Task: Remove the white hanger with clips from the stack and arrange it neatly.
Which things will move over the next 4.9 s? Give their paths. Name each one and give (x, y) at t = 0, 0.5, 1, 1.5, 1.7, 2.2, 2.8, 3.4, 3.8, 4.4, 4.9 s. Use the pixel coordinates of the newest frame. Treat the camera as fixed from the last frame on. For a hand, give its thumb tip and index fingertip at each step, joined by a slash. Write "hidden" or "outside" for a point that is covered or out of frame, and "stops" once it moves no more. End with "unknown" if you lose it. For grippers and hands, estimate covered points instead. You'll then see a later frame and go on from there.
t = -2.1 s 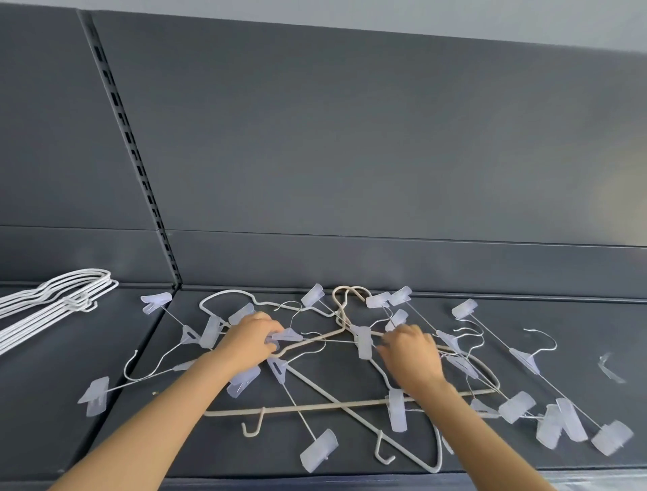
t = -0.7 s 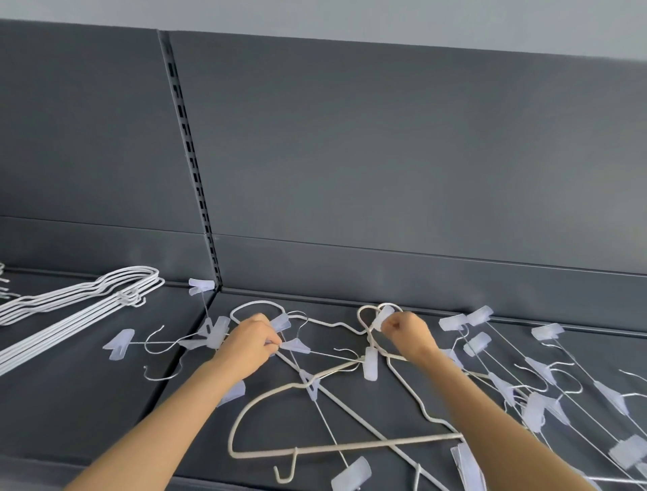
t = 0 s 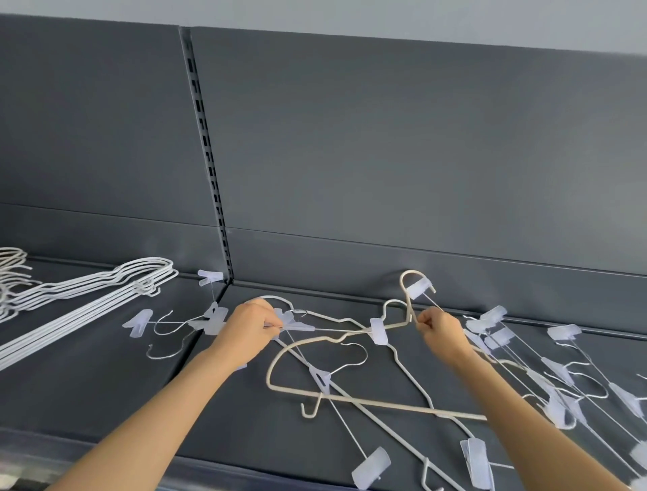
beige hanger: (396, 362) (409, 346) (424, 310) (410, 287) (384, 294) (357, 322) (362, 313) (379, 311) (385, 294) (378, 317) (316, 301)
wire hanger with clips: (298, 326) (309, 313) (309, 338) (327, 337) stops
wire hanger with clips: (544, 455) (544, 455) (544, 455) (544, 455) (544, 455) (544, 455) (516, 418) (530, 413) (527, 421) (513, 419) (513, 419)
left hand: (269, 324)/(272, 334) (285, 311)/(295, 313) (285, 344)/(292, 346) (306, 293)/(308, 287) (309, 270)/(307, 246) (284, 284)/(292, 298) (293, 288)/(301, 301) (310, 283)/(319, 296) (311, 277)/(321, 288) (298, 280)/(306, 295) (250, 296)/(229, 255)
right hand: (421, 322)/(420, 328) (438, 310)/(424, 301) (455, 270)/(451, 266) (432, 252)/(428, 247) (410, 254)/(402, 248) (474, 341)/(462, 344) (490, 388)/(504, 397) (499, 411)/(503, 395) (500, 411)/(496, 411) (441, 303)/(432, 289) (377, 270)/(365, 264)

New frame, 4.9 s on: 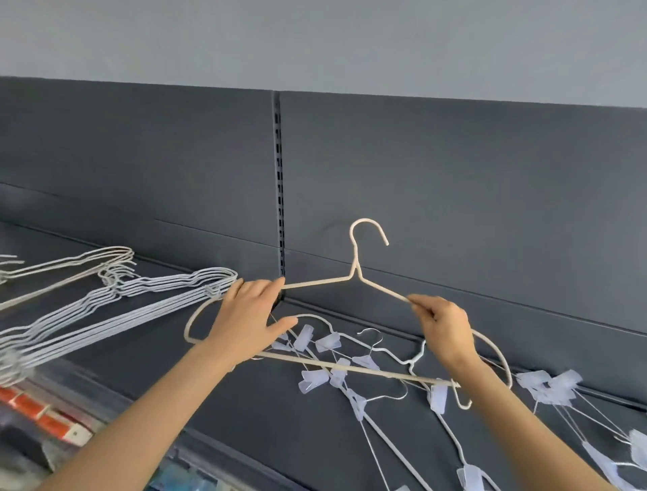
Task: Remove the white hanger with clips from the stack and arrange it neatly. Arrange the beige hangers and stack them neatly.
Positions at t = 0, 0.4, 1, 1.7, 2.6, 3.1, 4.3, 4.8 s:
beige hanger: (352, 322) (277, 327) (105, 298) outside outside hidden hidden hidden
white hanger: (396, 405) (396, 405) (396, 405) (396, 405) (396, 405) (396, 405) (389, 402) (404, 387)
wire hanger with clips: (366, 362) (366, 362) (366, 362) (366, 362) (366, 362) hidden (352, 369) (367, 352)
wire hanger with clips: (357, 405) (357, 405) (357, 405) (357, 405) (357, 405) (357, 405) (357, 405) (363, 389)
left hand: (295, 309)/(283, 271) (196, 306)/(208, 301) (72, 363)/(60, 274) outside (107, 283)/(115, 276) (232, 306)/(240, 298) (378, 372)/(376, 371) (387, 349)/(385, 354)
right hand: (415, 303)/(405, 297) (343, 299)/(332, 293) (205, 264)/(196, 266) (126, 280)/(137, 270) (180, 297)/(193, 283) (321, 334)/(332, 322) (454, 420)/(454, 427) (462, 404)/(449, 404)

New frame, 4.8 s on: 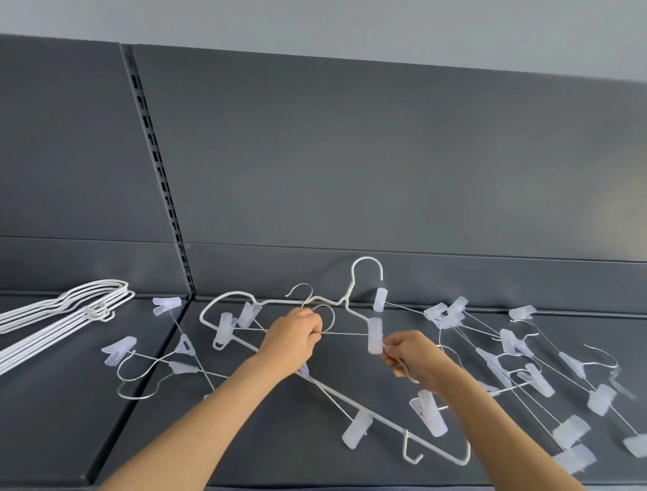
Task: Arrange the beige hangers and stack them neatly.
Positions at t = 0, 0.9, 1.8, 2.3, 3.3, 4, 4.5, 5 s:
white hanger: (339, 352) (347, 329) (358, 314) (365, 312) (380, 338) (376, 333) (382, 318) (385, 298)
wire hanger with clips: (298, 331) (282, 312) (279, 313) (272, 312) (289, 332) (306, 335) (291, 331) (280, 342)
wire hanger with clips: (301, 370) (287, 342) (294, 328) (283, 329) (280, 358) (296, 349) (281, 344) (265, 359)
left hand: (317, 323)/(316, 328) (300, 307)/(305, 310) (287, 305)/(290, 312) (268, 302)/(274, 314) (287, 333)/(294, 330) (304, 321)/(304, 335) (290, 314)/(289, 331) (278, 318)/(280, 333)
right hand: (389, 352)/(379, 356) (395, 334)/(383, 330) (404, 313)/(398, 316) (408, 313)/(405, 321) (428, 342)/(426, 348) (419, 336)/(414, 341) (423, 320)/(417, 324) (437, 305)/(429, 311)

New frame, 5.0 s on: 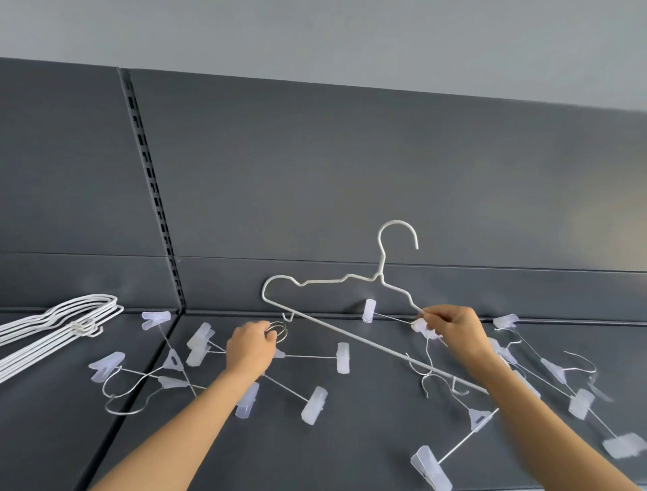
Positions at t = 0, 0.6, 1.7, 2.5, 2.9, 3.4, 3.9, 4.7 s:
white hanger: (374, 309) (370, 304) outside outside hidden hidden hidden hidden
stack of white hangers: (53, 329) (53, 329) (53, 329) outside (4, 383) (63, 359) stops
left hand: (269, 330)/(271, 345) (298, 344)/(297, 262) outside outside outside outside outside outside
right hand: (423, 315)/(416, 321) (427, 309)/(418, 317) (57, 348)/(66, 323) (24, 356)/(38, 328) outside outside outside outside

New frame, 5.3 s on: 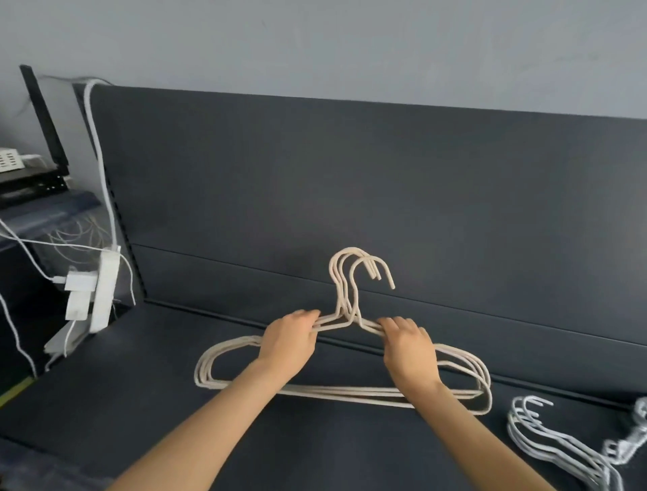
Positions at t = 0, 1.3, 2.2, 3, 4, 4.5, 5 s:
stack of beige hangers: (346, 359) (361, 350) (357, 342) (338, 342) (214, 293) (213, 292) (209, 295)
left hand: (315, 322)/(321, 304) (319, 325)/(327, 309) (321, 319)/(322, 298) (302, 314)/(304, 310) (198, 279)/(202, 265) (209, 274)/(214, 262) (212, 284)/(211, 255)
right hand: (393, 366)/(379, 343) (408, 338)/(402, 327) (393, 364)/(392, 337) (375, 341)/(371, 335) (258, 319)/(260, 290) (264, 284)/(265, 278) (256, 295)/(269, 265)

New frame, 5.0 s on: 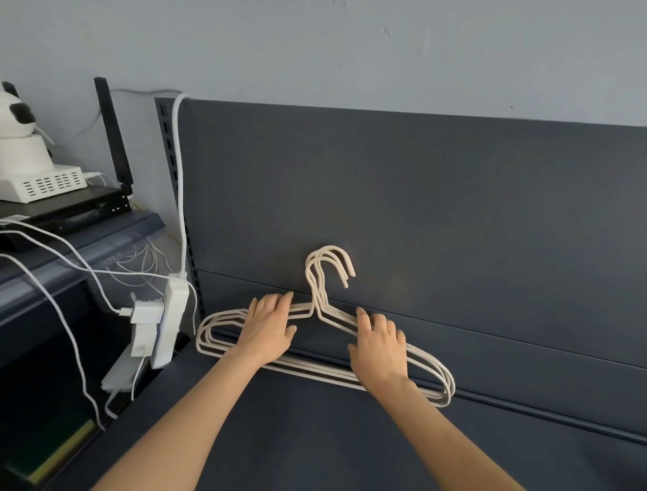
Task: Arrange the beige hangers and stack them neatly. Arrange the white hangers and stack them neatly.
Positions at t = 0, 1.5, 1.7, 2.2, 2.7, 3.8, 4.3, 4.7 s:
stack of beige hangers: (319, 344) (539, 429) stops
left hand: (295, 320)/(291, 286) outside outside outside outside outside outside outside
right hand: (351, 336)/(362, 300) outside outside outside outside outside outside outside

